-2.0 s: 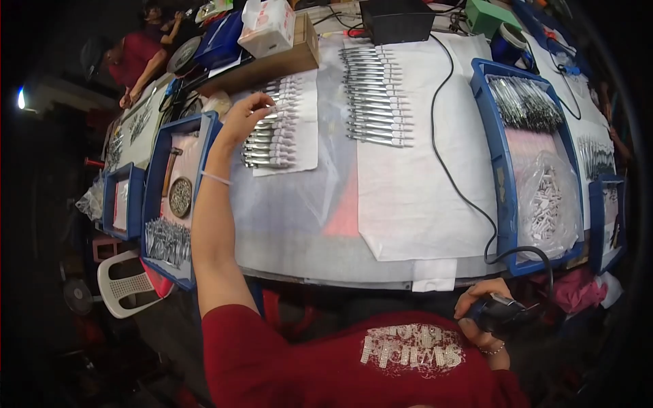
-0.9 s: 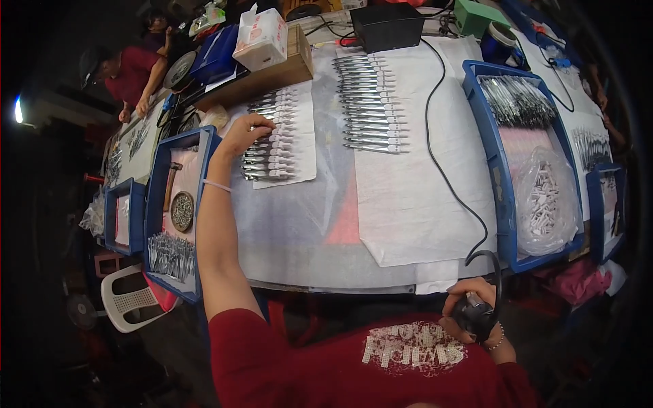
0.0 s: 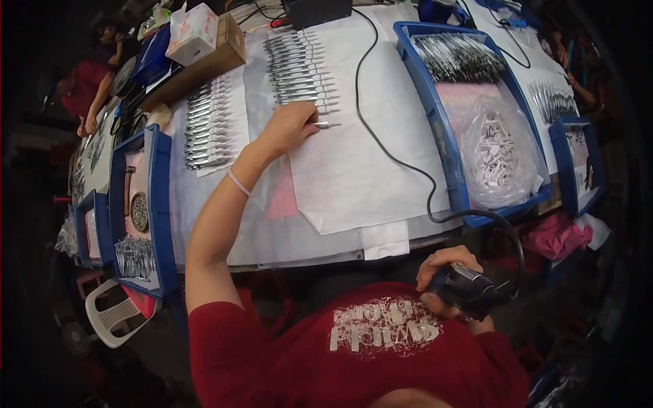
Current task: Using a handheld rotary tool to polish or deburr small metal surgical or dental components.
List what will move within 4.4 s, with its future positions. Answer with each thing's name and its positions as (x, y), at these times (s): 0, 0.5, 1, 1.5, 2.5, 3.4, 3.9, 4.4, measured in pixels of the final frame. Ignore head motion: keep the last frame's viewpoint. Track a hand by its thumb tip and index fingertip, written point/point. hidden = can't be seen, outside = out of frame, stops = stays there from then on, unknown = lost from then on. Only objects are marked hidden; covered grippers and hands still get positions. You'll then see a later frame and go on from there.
blue and black corded rotary tool: (469, 291) (473, 286) (448, 282) (416, 263) (413, 298) (393, 300) (409, 300) (404, 300)
metal instrument with white tip: (318, 124) (352, 234) (382, 270) (383, 260) (390, 259) stops
left hand: (316, 128)/(313, 123) (346, 241)/(352, 230) (378, 257)/(396, 273) (374, 255)/(394, 269) (391, 265)/(402, 267) (391, 264)/(395, 281) (391, 263)/(401, 267) (391, 264)/(402, 269)
right hand: (418, 296)/(431, 264) (423, 298)/(436, 260) (408, 287)/(413, 255) (394, 280)/(400, 256) (397, 330)/(409, 283) (369, 323)/(385, 288) (388, 331)/(403, 288) (384, 327)/(399, 287)

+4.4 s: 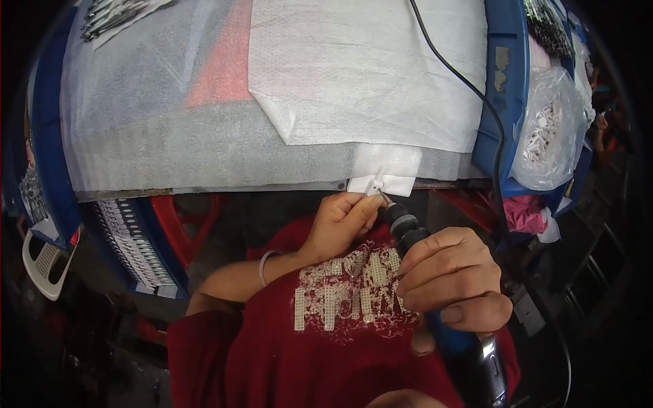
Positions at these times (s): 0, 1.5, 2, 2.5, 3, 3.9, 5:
blue and black corded rotary tool: (452, 328) (452, 328) (456, 329) (450, 330) (490, 314) (502, 297) (535, 294)
right hand: (408, 353)/(454, 311) (412, 337)/(443, 308) (414, 343)/(451, 312) (403, 350)/(452, 306) (450, 338)/(508, 291) (442, 289)/(498, 256) (481, 307)/(526, 248)

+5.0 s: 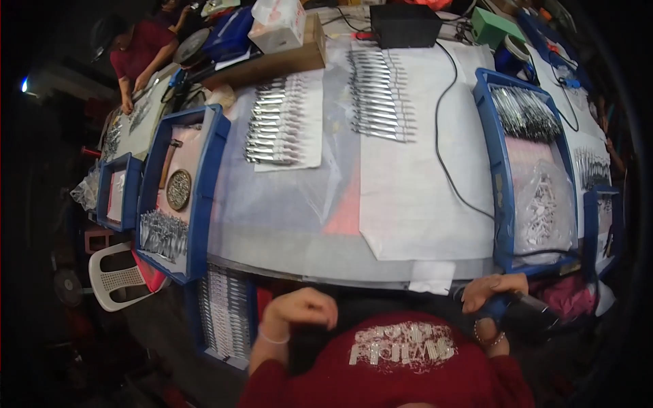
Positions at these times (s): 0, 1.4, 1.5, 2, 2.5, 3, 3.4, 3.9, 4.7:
blue and black corded rotary tool: (515, 312) (529, 342) (530, 339) (526, 325) (531, 323) (512, 345) (507, 336) (463, 302) (464, 295)
metal instrument with white tip: (385, 136) (385, 136) (385, 136) (385, 136) (392, 137) (388, 146) (415, 294) (410, 302) (419, 303)
left hand: (327, 322)/(329, 324) (346, 272)/(347, 278) (344, 274)/(345, 279) (371, 198)/(370, 192) (387, 137)/(384, 131) (387, 155)/(383, 147) (412, 301)/(421, 296) (410, 287)/(423, 302) (415, 288)/(431, 305)
right hand: (476, 326)/(498, 286) (484, 352)/(516, 311) (487, 350)/(519, 308) (483, 340)/(511, 299) (489, 335)/(515, 297) (472, 350)/(496, 314) (468, 338)/(488, 306) (444, 310)/(455, 292) (444, 303)/(456, 286)

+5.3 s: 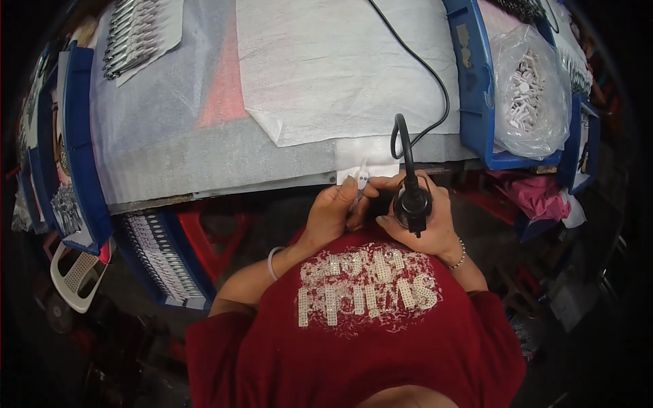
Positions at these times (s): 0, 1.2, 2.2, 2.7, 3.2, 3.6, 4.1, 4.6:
blue and black corded rotary tool: (412, 206) (426, 300) (400, 296) (415, 297) (423, 301) (420, 295) (417, 297) (413, 295)
left hand: (348, 175)/(374, 193) (371, 192)/(385, 194) (371, 199)/(383, 204) stops
right hand: (382, 219)/(388, 185) (389, 331)/(417, 283) (356, 314)/(391, 269) (375, 308)/(390, 271) (376, 317)/(401, 277) (378, 305)/(399, 265) (377, 305)/(386, 271) (375, 313)/(399, 269)

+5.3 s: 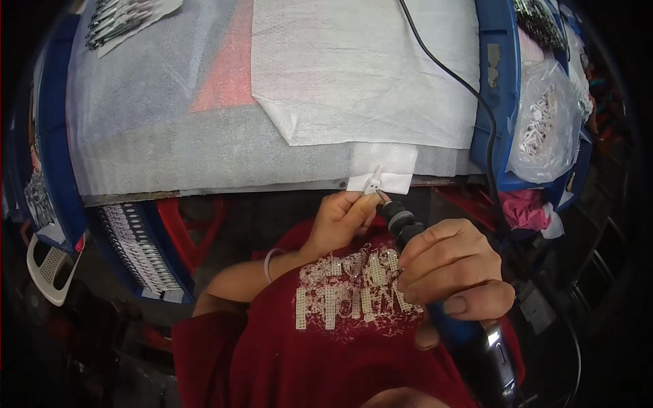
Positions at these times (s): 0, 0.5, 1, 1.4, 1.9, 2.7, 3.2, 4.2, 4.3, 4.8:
blue and black corded rotary tool: (456, 324) (444, 319) (500, 316) (510, 291) (508, 288) (504, 276) (492, 283) (506, 297) (502, 296) (503, 270)
metal instrument with white tip: (372, 188) (371, 189) (371, 185) (343, 211) hidden hidden hidden hidden hidden hidden
left hand: (374, 197)/(386, 203) (372, 195)/(382, 208) (373, 194)/(387, 201) (339, 225)/(361, 211) unknown
right hand: (410, 336)/(448, 303) (401, 341)/(444, 294) (461, 341)/(517, 289) (469, 295)/(519, 250) (457, 292)/(504, 244) (434, 259)/(489, 220) (426, 276)/(474, 240) (443, 296)/(498, 258) (445, 285)/(496, 257) (448, 253)/(497, 219)

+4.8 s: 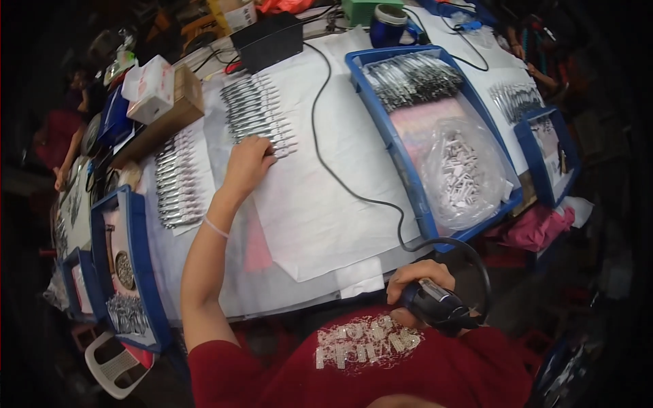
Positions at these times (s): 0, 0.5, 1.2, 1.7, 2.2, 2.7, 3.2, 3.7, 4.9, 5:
blue and black corded rotary tool: (437, 305) (452, 320) (431, 321) (403, 282) (404, 279) (393, 298) (398, 291) (395, 300) (378, 346) (377, 347)
metal instrument with white tip: (276, 154) (269, 178) (363, 306) (361, 302) (362, 301) (362, 296) stops
left hand: (273, 159)/(269, 154) (269, 187)/(267, 178) (357, 296)/(376, 305) (353, 290)/(373, 297) (352, 290)/(375, 297) (352, 291)/(374, 300) (356, 295)/(378, 298) (354, 294)/(375, 299) (368, 298)/(380, 300) (367, 298)/(379, 300)
right hand: (390, 311)/(397, 279) (402, 327)/(414, 292) (395, 328)/(395, 300) (381, 296)/(388, 276) (381, 294)/(388, 271) (375, 313)/(373, 290) (375, 310)/(377, 289) (372, 316)/(374, 291) (369, 370)/(369, 335) (366, 370)/(369, 336)

